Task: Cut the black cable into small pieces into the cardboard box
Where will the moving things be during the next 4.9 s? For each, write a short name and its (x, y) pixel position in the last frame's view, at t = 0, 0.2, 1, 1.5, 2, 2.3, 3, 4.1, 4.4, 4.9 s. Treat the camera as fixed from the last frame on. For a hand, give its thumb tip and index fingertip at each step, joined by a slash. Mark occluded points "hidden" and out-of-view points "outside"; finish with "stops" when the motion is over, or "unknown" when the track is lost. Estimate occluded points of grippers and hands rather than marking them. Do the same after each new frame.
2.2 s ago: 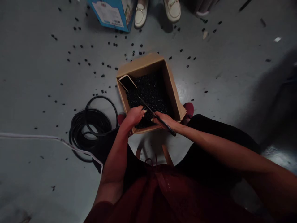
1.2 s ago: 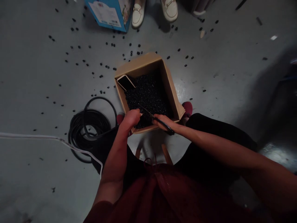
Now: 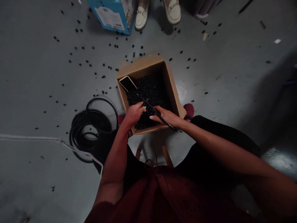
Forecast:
left hand: (144, 107)/(147, 107) (145, 109)/(148, 111) (143, 111)/(143, 112) (142, 105)/(143, 105) (144, 106)/(145, 108) (145, 108)/(145, 110) (144, 112)/(142, 114) (142, 103)/(144, 101) (143, 104)/(145, 103) (145, 106)/(147, 110)
right hand: (150, 118)/(152, 113) (151, 117)/(152, 113) (154, 119)/(156, 120) (152, 114)/(153, 112) (150, 119)/(152, 114) (151, 118)/(152, 114) (153, 121)/(155, 121) (152, 115)/(153, 110) (150, 119)/(153, 113) (153, 117)/(155, 115)

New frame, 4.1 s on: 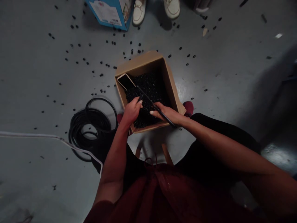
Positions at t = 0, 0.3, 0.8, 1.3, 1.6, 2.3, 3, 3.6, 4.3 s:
black-handled scissors: (157, 108) (156, 110) (157, 112) (157, 118) (156, 121) (160, 105) (158, 111) (158, 117) (158, 118)
left hand: (141, 101)/(142, 99) (142, 102)/(144, 101) (144, 104)/(146, 108) (144, 111)/(143, 115) (144, 115)/(142, 117) (143, 100)/(144, 97) (144, 103)/(145, 99) (145, 109)/(146, 113) (145, 108)/(147, 110)
right hand: (151, 113)/(152, 109) (149, 117)/(152, 111) (152, 115)/(154, 113) (152, 120)/(154, 120) (153, 124)/(154, 124) (153, 108)/(154, 107) unknown

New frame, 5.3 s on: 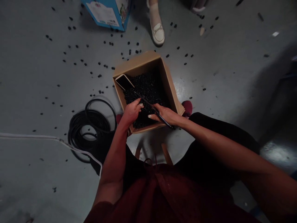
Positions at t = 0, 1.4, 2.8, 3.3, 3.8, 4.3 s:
black-handled scissors: (155, 111) (156, 109) (156, 118) (159, 111) (162, 118) (164, 150)
coiled black cable: (90, 128) (89, 129) (92, 127) (89, 129) (62, 158) (41, 190)
left hand: (141, 105)/(143, 100) (139, 103)/(142, 102) (141, 109)/(142, 112) (141, 105)/(141, 101) (136, 103)/(137, 96) (122, 121)/(125, 111)
right hand: (149, 117)/(151, 110) (149, 113)/(151, 110) (151, 119)/(154, 119) (153, 112)/(155, 115) (153, 116)/(157, 119) (153, 151)/(158, 148)

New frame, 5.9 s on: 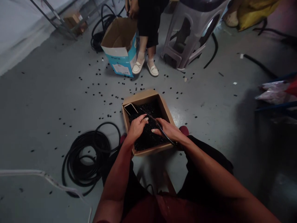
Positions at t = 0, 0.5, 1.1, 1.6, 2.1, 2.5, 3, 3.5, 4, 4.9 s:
black-handled scissors: (160, 128) (155, 139) (156, 137) (158, 137) (161, 128) (161, 130) (160, 130) (160, 129) (160, 131) (160, 132)
coiled black cable: (87, 157) (94, 156) (99, 150) (99, 151) stops
left hand: (146, 118)/(148, 115) (147, 131)/(146, 133) (147, 129)/(146, 131) (147, 127)/(147, 128) (147, 120)/(148, 117) (147, 121)/(148, 119) (149, 122)/(148, 120) (150, 123)/(150, 124) (148, 125)/(145, 131) (147, 122)/(147, 126)
right hand: (153, 130)/(154, 123) (152, 142)/(153, 143) (153, 140)/(154, 142) (153, 139)/(155, 140) (155, 131)/(156, 127) (155, 134)/(156, 129) (155, 136)/(155, 130) (157, 132)/(157, 131) (158, 135)/(158, 135) (154, 135)/(155, 132)

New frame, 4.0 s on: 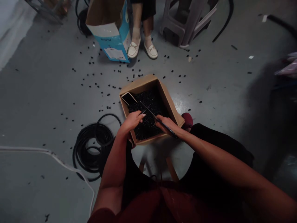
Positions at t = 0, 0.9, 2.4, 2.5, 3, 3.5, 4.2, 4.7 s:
left hand: (144, 114)/(142, 120) (142, 111)/(143, 115) (144, 114)/(144, 118) (143, 111)/(144, 115) (139, 108)/(142, 108) (142, 110)/(144, 108) (144, 111)/(147, 111) (142, 113)/(142, 118)
right hand: (156, 123)/(156, 124) (151, 124)/(152, 121) (153, 126)/(155, 127) (153, 124)/(156, 126) (151, 121)/(153, 119) (150, 124)/(152, 120) (152, 123)/(153, 122) (156, 120)/(157, 120)

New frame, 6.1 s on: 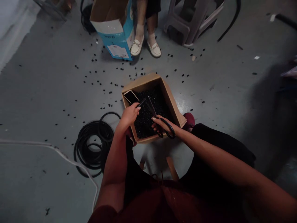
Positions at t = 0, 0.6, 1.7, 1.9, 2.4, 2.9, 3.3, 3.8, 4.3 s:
coiled black cable: (96, 142) (98, 142) (96, 143) (96, 143) (96, 143) (96, 143) (94, 142) (85, 141) (91, 135)
left hand: (139, 108)/(141, 105) (144, 110)/(146, 108) (145, 114)/(146, 113) (144, 114)/(145, 115) (142, 109)/(144, 107) (145, 111)/(147, 109) (145, 111)/(148, 110) (145, 111)/(146, 112) (146, 113)/(147, 114)
right hand: (152, 119)/(153, 122) (152, 119)/(152, 118) (154, 123)/(157, 125) (153, 124)/(157, 126) (151, 122)/(153, 121) (151, 122)/(153, 121) (152, 121)/(155, 123) (154, 123)/(157, 124) (156, 126)/(157, 126)

